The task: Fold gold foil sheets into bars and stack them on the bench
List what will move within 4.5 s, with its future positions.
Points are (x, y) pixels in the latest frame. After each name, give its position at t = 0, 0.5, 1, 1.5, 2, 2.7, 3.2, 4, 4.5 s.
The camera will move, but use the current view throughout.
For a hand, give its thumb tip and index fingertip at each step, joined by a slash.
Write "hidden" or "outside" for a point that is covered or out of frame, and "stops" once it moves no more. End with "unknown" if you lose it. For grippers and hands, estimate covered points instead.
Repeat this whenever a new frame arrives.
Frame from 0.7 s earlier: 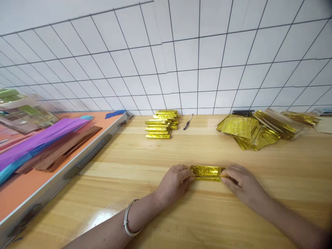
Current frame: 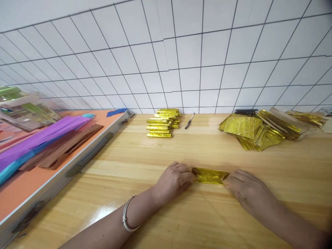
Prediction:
gold foil sheet: (210, 176) (209, 175) (208, 176) (208, 176) (209, 176) (212, 176) (210, 175) (211, 180) (208, 190)
left hand: (193, 180)/(196, 182) (194, 175)/(195, 177) (193, 175)/(193, 178) (193, 177)/(193, 178) (199, 191)/(205, 185) (207, 195)/(210, 189) (204, 209)/(207, 189) (201, 191)/(200, 189) (205, 197)/(207, 188)
right hand: (231, 185)/(228, 191) (226, 181)/(225, 183) (227, 182)/(228, 186) (226, 182)/(228, 184) (228, 182)/(227, 185) (231, 183)/(228, 184) (216, 209)/(211, 188) (220, 218)/(211, 210) (227, 191)/(214, 182)

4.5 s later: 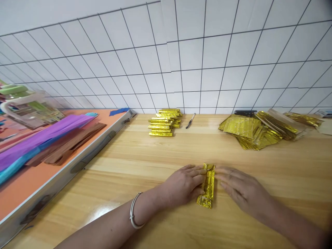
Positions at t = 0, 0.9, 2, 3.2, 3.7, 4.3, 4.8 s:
gold foil sheet: (208, 185) (211, 179) (207, 173) stops
left hand: (205, 191)/(207, 183) (199, 195)/(202, 191) (191, 180)/(196, 179) (191, 172)/(191, 171) (190, 173)/(191, 171) (190, 171)/(191, 173) (190, 171)/(191, 169)
right hand: (225, 186)/(214, 178) (227, 183)/(217, 172) (226, 177)/(222, 178) (224, 173)/(224, 178) (221, 170)/(224, 174) stops

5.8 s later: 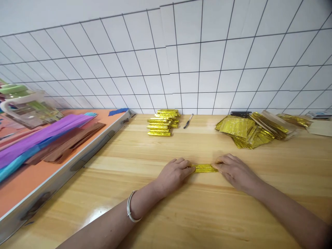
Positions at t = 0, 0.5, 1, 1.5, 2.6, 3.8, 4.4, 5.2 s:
gold foil sheet: (204, 168) (203, 168) (203, 167) (202, 170) (201, 172) (220, 163) (218, 162) (218, 161)
left hand: (188, 173)/(196, 170) (191, 175)/(193, 174) (190, 174)/(193, 172) (191, 169)/(189, 172) (188, 171)/(188, 172) (214, 165)/(215, 164) (213, 164)/(214, 163) (211, 162)/(213, 161)
right hand: (221, 170)/(211, 168) (218, 171)/(212, 168) (220, 171)/(215, 170) (215, 169)/(217, 173) (216, 172)/(214, 175) (224, 163)/(224, 168) stops

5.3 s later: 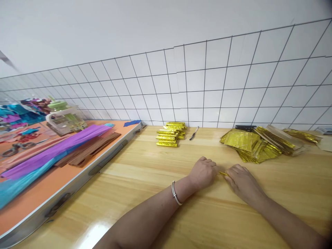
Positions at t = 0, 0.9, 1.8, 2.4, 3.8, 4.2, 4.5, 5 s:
left hand: (216, 175)/(217, 174) (217, 176)/(219, 174) (214, 172)/(217, 172) (215, 173)/(220, 171) (218, 176)/(222, 173) (218, 173)/(218, 172) (221, 173)/(218, 174) (225, 174)/(219, 178)
right hand: (227, 176)/(227, 179) (226, 176)/(227, 180) (228, 177)/(230, 181) (229, 176)/(230, 180) (228, 176)/(229, 178) (230, 174)/(231, 175) (232, 173)/(232, 174) (235, 170)/(235, 175)

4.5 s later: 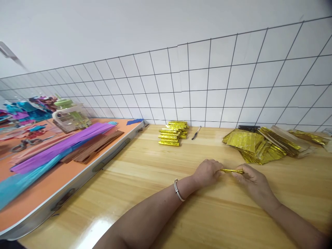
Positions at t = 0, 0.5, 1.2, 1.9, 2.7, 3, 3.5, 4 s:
left hand: (224, 173)/(221, 174) (228, 174)/(222, 178) (223, 174)/(220, 177) (223, 178)/(224, 176) (217, 173)/(217, 172) (215, 172)/(218, 170) (222, 177)/(225, 175) (212, 165)/(215, 163)
right hand: (235, 174)/(236, 175) (238, 170)/(238, 175) (240, 169)/(240, 176) (234, 178)/(231, 179) (236, 177)/(234, 179) (236, 176)/(236, 178) (236, 180)/(236, 183) (239, 176)/(233, 172)

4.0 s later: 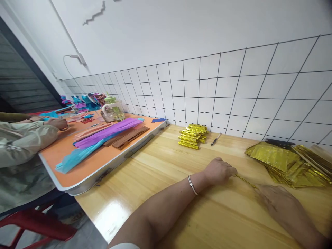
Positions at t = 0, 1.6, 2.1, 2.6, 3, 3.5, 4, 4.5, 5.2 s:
gold foil sheet: (247, 182) (243, 168) (244, 175) (246, 179) (245, 184) (248, 191) (248, 186) (244, 182) (244, 180)
left hand: (231, 176)/(234, 174) (227, 161)/(226, 166) (231, 168)/(229, 171) (233, 174)/(233, 175) (239, 181)/(236, 180) (244, 192)/(246, 187) (240, 183)/(236, 180) (231, 178)/(236, 179) (233, 175)/(236, 176)

